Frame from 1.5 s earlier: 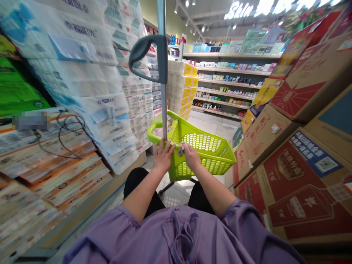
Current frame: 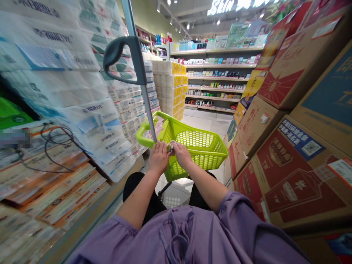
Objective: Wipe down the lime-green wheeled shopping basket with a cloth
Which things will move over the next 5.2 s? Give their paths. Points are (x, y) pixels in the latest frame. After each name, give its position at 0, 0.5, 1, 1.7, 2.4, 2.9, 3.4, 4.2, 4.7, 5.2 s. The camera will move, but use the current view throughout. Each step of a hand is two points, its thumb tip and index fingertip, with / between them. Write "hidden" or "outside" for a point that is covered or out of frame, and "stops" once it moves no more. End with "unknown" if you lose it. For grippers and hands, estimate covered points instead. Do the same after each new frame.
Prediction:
lime-green wheeled shopping basket: (184, 147) (183, 146) (182, 144) (183, 144) (182, 142) (180, 140) (180, 141) (171, 158) (175, 160) (182, 161)
small grey-white cloth: (171, 147) (187, 152) (193, 152) (190, 153) (205, 156) (192, 163) (190, 164) (186, 161) (191, 157) (200, 157)
left hand: (169, 152)/(166, 143) (172, 155)/(174, 147) (171, 157)/(175, 147) (170, 156)/(174, 145) (167, 152)/(173, 142) (178, 162)/(185, 151) (175, 165)/(180, 158) (153, 161)/(150, 149) (159, 162)/(151, 151) (160, 163)/(159, 154)
right hand: (176, 151)/(172, 144) (192, 154)/(187, 148) (199, 158)/(190, 153) (196, 155)/(188, 151) (209, 159)/(205, 153) (198, 164)/(193, 159) (196, 166)/(189, 160) (191, 159)/(183, 159) (194, 156)/(190, 157) (199, 157)/(197, 156)

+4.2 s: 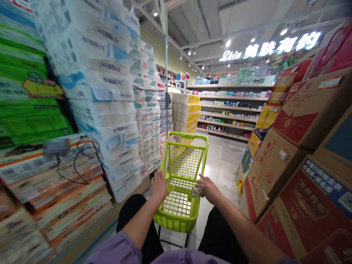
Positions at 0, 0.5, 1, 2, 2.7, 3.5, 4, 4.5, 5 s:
lime-green wheeled shopping basket: (181, 183) (185, 187) (192, 189) (196, 179) (198, 171) (201, 174) (200, 182) (197, 174) (196, 173)
small grey-white cloth: (197, 191) (202, 186) (212, 187) (214, 149) (215, 149) (219, 152) (221, 158) (214, 155) (202, 146)
left hand: (163, 184)/(162, 171) (168, 187)/(163, 172) (170, 188)/(169, 177) (175, 181)/(175, 168) (189, 153)/(186, 144) (183, 157)/(182, 148) (180, 165)/(182, 156) (187, 148)/(184, 140) (187, 150)/(189, 146)
right hand: (202, 189)/(194, 187) (206, 185)/(201, 186) (211, 188)/(209, 186) (220, 153)/(218, 150) (220, 156)/(219, 149) (225, 159)/(223, 152) (229, 165)/(226, 157) (222, 162)/(218, 155) (202, 147)/(199, 146)

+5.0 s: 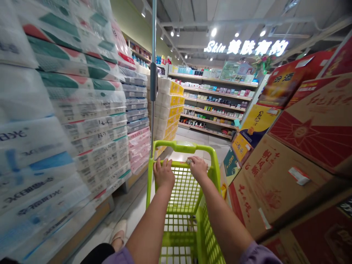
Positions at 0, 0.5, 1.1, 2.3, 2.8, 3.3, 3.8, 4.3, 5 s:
lime-green wheeled shopping basket: (181, 211) (177, 211) (177, 209) (176, 210) stops
small grey-white cloth: (190, 161) (185, 161) (180, 160) (173, 159) (158, 159) (163, 156) (172, 157) (188, 160) (190, 161)
left hand: (167, 169)/(171, 161) (166, 172)/(168, 160) (176, 169)/(179, 160) (177, 171)/(176, 160) (170, 167)/(168, 157) (171, 168)/(170, 158) (175, 168)/(173, 158) (165, 162)/(162, 153) (166, 167)/(165, 160)
right hand: (191, 163)/(186, 160) (188, 169)/(184, 159) (185, 163)/(184, 159) (185, 163)/(183, 161) (184, 163)/(181, 161) (184, 162)/(181, 161) (184, 161)/(183, 157) (187, 163)/(186, 159) (188, 163)/(185, 161)

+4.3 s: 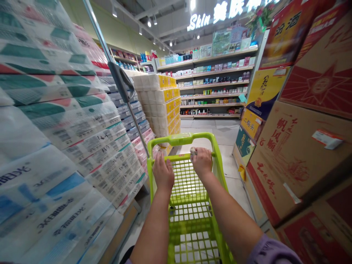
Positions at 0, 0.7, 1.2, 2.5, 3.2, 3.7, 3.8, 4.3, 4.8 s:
small grey-white cloth: (194, 152) (196, 152) (188, 155) (193, 153) (194, 153) (187, 155) (196, 152) (186, 155) (191, 152)
left hand: (169, 160)/(164, 151) (173, 164)/(170, 157) (174, 165)/(170, 157) (174, 167)/(170, 158) stops

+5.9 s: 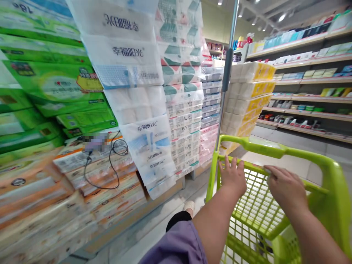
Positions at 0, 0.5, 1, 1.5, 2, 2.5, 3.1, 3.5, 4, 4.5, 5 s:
lime-green wheeled shopping basket: (267, 216) (268, 217) (272, 225) (252, 248) (250, 244) (252, 238) (250, 235) (263, 254) (257, 220) (250, 202) (245, 190)
small grey-white cloth: (267, 170) (273, 171) (316, 183) (310, 217) outside (293, 180) (285, 202) (302, 189) (328, 169) (313, 135) (277, 146)
left hand: (245, 175)/(243, 161) (246, 176)/(243, 162) (243, 177)/(242, 161) (232, 182)/(234, 166) (221, 197)/(224, 182) (243, 190)/(243, 178) (248, 182)/(238, 182) (262, 175)/(247, 178) (206, 110)/(217, 113) (231, 135)/(225, 121) (229, 152)/(222, 138)
right hand: (276, 176)/(267, 167) (276, 175)/(269, 167) (324, 183)/(310, 181) (321, 234)/(297, 214) outside (302, 187)/(287, 175) (304, 211)/(284, 193) outside (320, 149)/(321, 161) (325, 113)/(330, 116) (286, 155)/(282, 138)

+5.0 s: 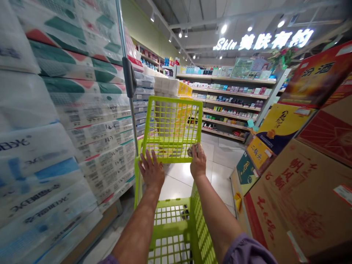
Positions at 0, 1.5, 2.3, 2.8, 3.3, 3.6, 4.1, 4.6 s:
lime-green wheeled shopping basket: (173, 199) (185, 211) (191, 195) stops
small grey-white cloth: (192, 151) (209, 167) (204, 126) (193, 122) (183, 124) (182, 145) (198, 116) (189, 147)
left hand: (159, 164)/(152, 151) (170, 171)/(169, 157) (183, 156)/(181, 148) unknown
right hand: (197, 157)/(194, 145) (217, 182)/(209, 168) (203, 126)/(201, 121) (193, 126)/(190, 121) (190, 134)/(182, 126) (189, 153)/(180, 147) (202, 122)/(196, 116) (198, 156)/(187, 151)

